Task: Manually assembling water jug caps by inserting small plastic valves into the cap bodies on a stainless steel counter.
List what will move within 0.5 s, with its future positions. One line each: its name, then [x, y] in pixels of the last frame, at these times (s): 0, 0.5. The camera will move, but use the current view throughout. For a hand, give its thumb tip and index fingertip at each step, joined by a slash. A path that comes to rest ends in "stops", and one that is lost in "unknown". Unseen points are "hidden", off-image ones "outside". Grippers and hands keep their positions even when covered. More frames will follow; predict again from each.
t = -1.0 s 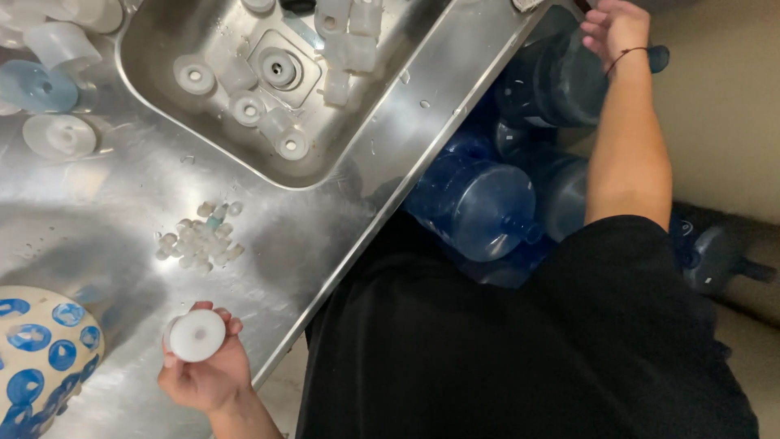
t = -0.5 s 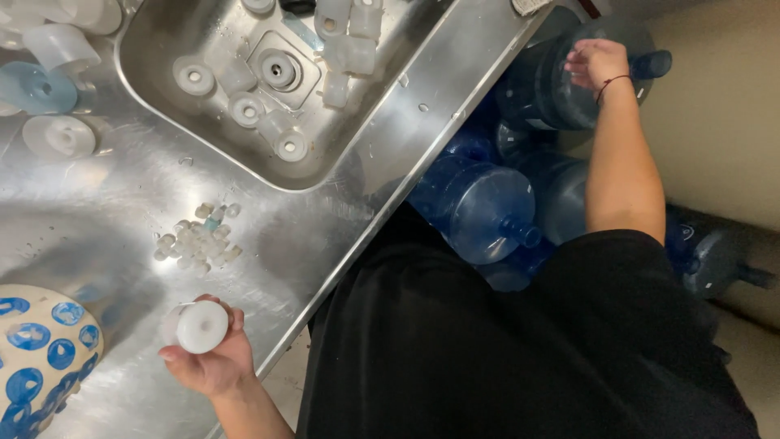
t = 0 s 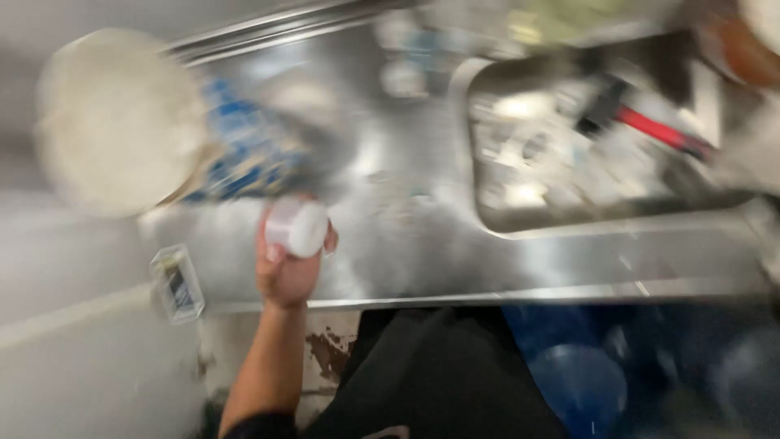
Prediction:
left hand: [274, 250]/[287, 208] [154, 207]/[74, 197]

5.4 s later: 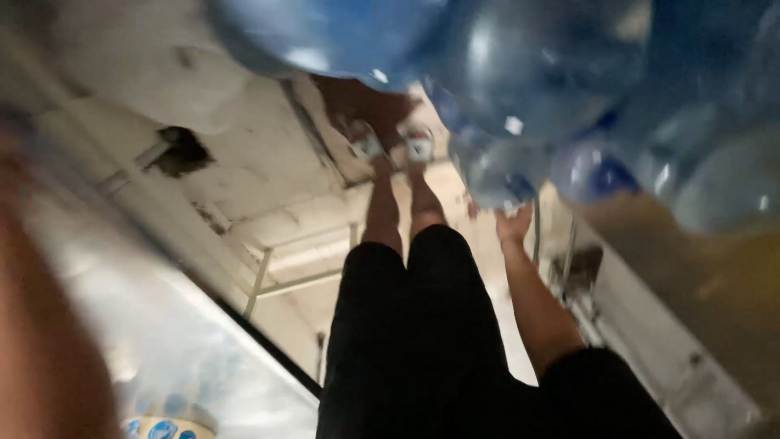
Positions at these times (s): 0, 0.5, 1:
right hand: [492, 200]/[522, 196] outside unknown

